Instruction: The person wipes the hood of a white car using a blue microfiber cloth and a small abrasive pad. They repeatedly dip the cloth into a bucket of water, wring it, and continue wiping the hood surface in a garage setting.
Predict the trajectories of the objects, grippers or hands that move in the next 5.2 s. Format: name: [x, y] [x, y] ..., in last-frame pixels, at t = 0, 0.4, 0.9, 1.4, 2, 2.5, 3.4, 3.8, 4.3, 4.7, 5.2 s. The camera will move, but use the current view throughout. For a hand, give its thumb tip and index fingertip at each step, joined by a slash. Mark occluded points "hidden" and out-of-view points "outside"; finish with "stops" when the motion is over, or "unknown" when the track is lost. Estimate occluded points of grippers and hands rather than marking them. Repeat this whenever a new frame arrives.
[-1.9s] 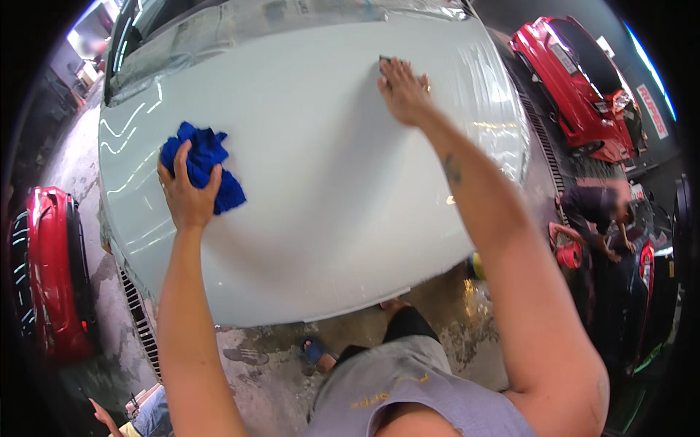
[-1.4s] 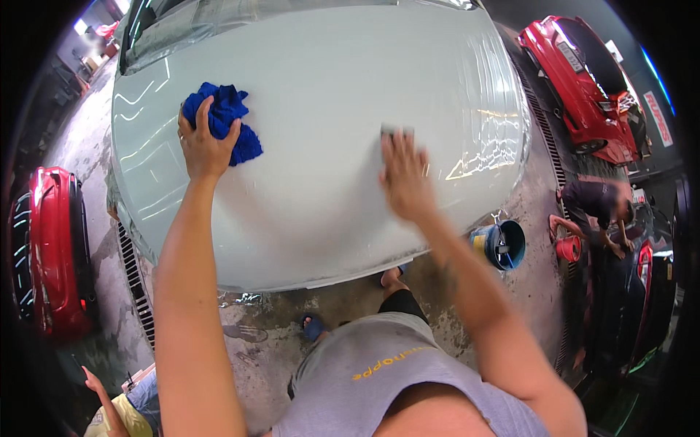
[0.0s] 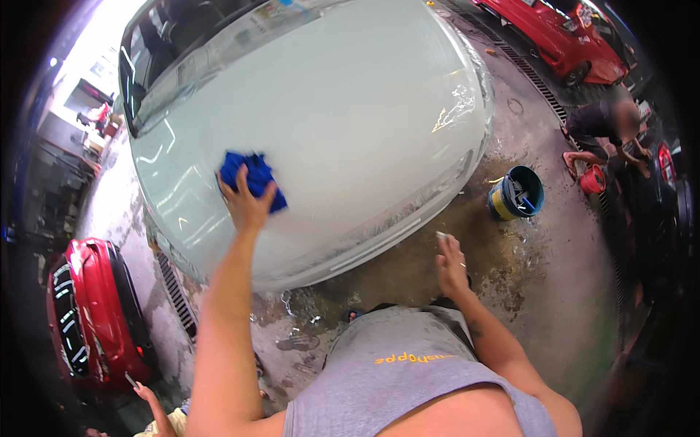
blue microfiber cloth: [252, 178] [361, 166] [435, 137] [529, 166] [503, 208] [520, 197] [418, 119] [403, 95] [386, 37] [397, 134] [281, 157]
small dark abrasive pad: [442, 238] [533, 282] [546, 240] [545, 209] [510, 210] [534, 200] [543, 250] [513, 312] [503, 295] [488, 235] [448, 139]
left hand: [273, 185]/[244, 165] [378, 180]/[368, 159] [439, 165]/[450, 144] [532, 175]/[527, 160] [500, 206]/[503, 197] [521, 191]/[513, 189] [441, 128]/[426, 102] [412, 107]/[411, 88] [417, 55]/[407, 39] [415, 172]/[421, 147] [297, 168]/[288, 153]
right hand: [439, 257]/[442, 239] [531, 284]/[532, 278] [547, 237]/[551, 227] [542, 207]/[542, 212] [510, 211]/[508, 212] [535, 207]/[538, 207] [550, 236]/[546, 236] [519, 299]/[513, 303] [511, 286]/[507, 286] [490, 211]/[489, 210] [443, 140]/[449, 130]

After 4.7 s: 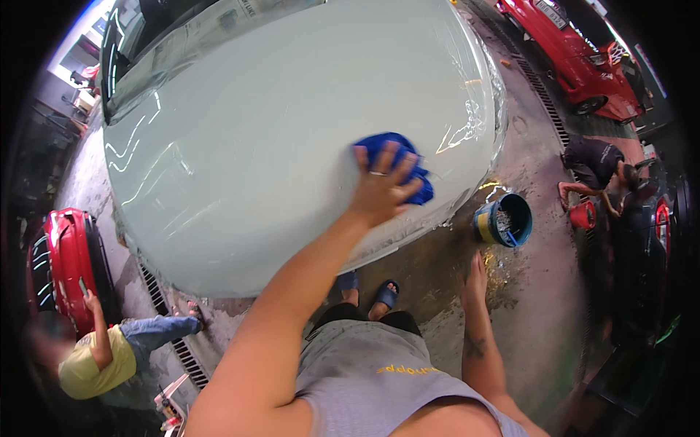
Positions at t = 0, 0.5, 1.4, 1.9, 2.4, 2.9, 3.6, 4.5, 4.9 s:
blue microfiber cloth: [394, 164] [257, 177] [166, 178] [164, 182] [182, 177] [249, 46] [256, 109] [142, 214] [139, 210]
small dark abrasive pad: [469, 282] [451, 179] [317, 151] [295, 37] hidden hidden [331, 139] [290, 20] [313, 165]
left hand: [406, 210]/[418, 186] [274, 190]/[265, 175] [179, 185]/[164, 170] [173, 192]/[158, 174] [210, 184]/[188, 177] [276, 48]/[264, 40] [273, 121]/[263, 118] [151, 212]/[130, 211] [150, 208]/[128, 210]
right hand: [477, 257]/[476, 251] [446, 181]/[454, 167] [306, 186]/[309, 154] [285, 56]/[293, 37] [421, 261]/[429, 243] [490, 296]/[493, 290] [325, 174]/[324, 144] [281, 33]/[291, 19] [306, 203]/[305, 170]

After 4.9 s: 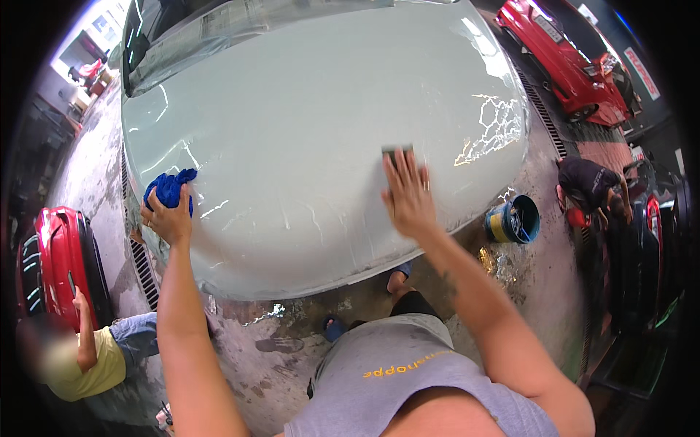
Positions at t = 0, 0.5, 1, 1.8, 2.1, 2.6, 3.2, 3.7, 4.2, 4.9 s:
blue microfiber cloth: [170, 189] [172, 193] [170, 193] [170, 184] [161, 186] [166, 185] [165, 178] [169, 184] [165, 180] [175, 175]
small dark abrasive pad: [397, 154] [389, 66] [393, 84] [365, 18] [372, 123] [359, 74] [386, 194] [353, 41] [377, 171] [353, 19]
left hand: [184, 187]/[154, 188] [183, 194]/[157, 191] [180, 192]/[154, 190] [180, 183]/[157, 176] [172, 185]/[147, 181] [177, 186]/[152, 181] [178, 176]/[152, 173] [181, 183]/[156, 179] [176, 179]/[150, 175] [187, 176]/[163, 168]
right hand: [385, 191]/[388, 158] [382, 89]/[384, 68] [383, 108]/[386, 84] [358, 26]/[362, 15] [364, 161]/[364, 127] [354, 100]/[355, 76] [372, 232]/[376, 200] [347, 60]/[350, 41] [366, 212]/[367, 177] [347, 31]/[350, 15]

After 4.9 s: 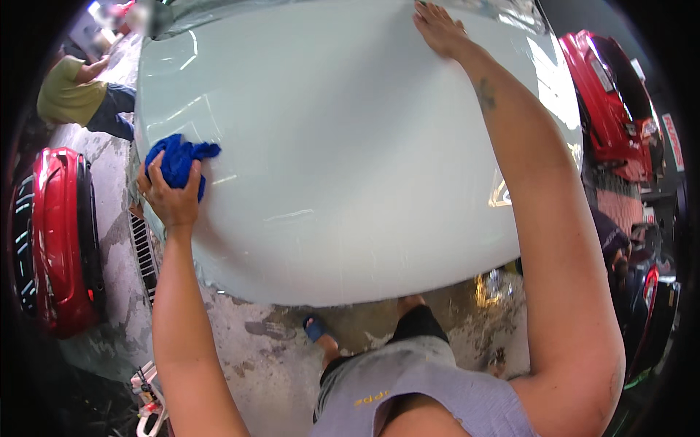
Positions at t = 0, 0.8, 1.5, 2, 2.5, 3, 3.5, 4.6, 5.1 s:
small dark abrasive pad: [422, 7] [401, 41] [419, 254] [394, 4] [401, 261] [371, 3] [410, 258] [394, 252] [377, 1]
left hand: [194, 163]/[163, 151] [187, 171]/[154, 164] [199, 152]/[162, 146] [190, 169]/[157, 160] [194, 153]/[159, 146] [191, 170]/[157, 161] [195, 154]/[160, 145] [194, 155]/[158, 148] [197, 162]/[163, 152]
right hand: [414, 18]/[419, 1] [391, 62]/[397, 40] [393, 282]/[407, 255] [384, 12]/outside [380, 290]/[388, 263] [359, 13]/outside [391, 286]/[398, 259] [376, 283]/[381, 253] [368, 11]/outside

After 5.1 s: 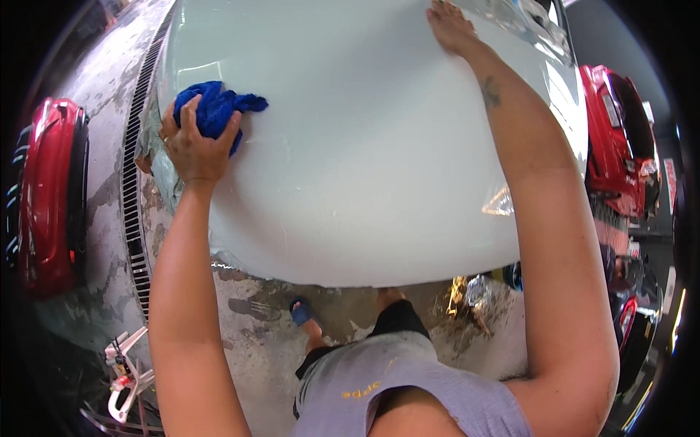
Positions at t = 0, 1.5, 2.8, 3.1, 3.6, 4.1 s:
blue microfiber cloth: [215, 109] [213, 96] [195, 89] [198, 87] [191, 79] [515, 133]
small dark abrasive pad: [436, 5] [373, 260] [373, 68] [378, 17] [432, 289] [463, 322]
left hand: [235, 114]/[200, 96] [223, 102]/[203, 83] [210, 92]/[185, 76] [213, 91]/[189, 75] [220, 67]/[176, 66] [502, 150]/[503, 142]
right hand: [428, 12]/outside [347, 288]/[359, 261] [355, 106]/[366, 71] [364, 44]/[374, 20] [442, 301]/[455, 281] [464, 318]/[467, 316]

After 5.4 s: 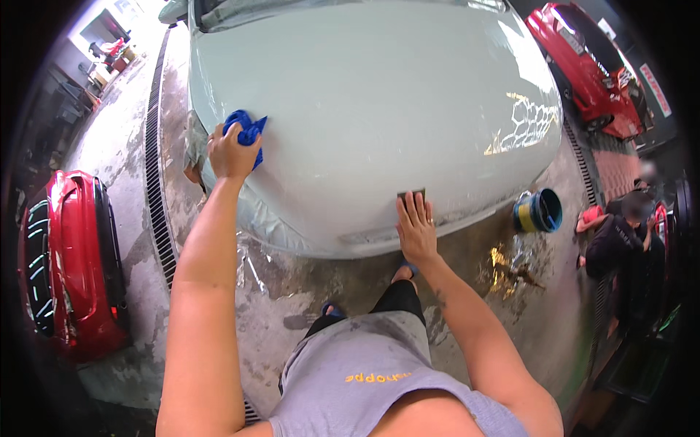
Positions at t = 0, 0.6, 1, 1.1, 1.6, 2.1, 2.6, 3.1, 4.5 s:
blue microfiber cloth: [245, 131] [217, 141] stops
small dark abrasive pad: [411, 197] [335, 15] [409, 205] [394, 171] [323, 40] [363, 127] [326, 58] [334, 102] [392, 189]
left hand: [256, 136]/[240, 131] [228, 138]/[210, 139] [230, 125]/[209, 130] [229, 128]/[209, 132] stops
right hand: [395, 214]/[395, 189] [326, 34]/[331, 19] [398, 232]/[394, 203] [385, 202]/[382, 169] [320, 63]/[321, 42] [356, 161]/[353, 129] [321, 87]/[320, 63] [332, 137]/[327, 107] [385, 214]/[380, 186]

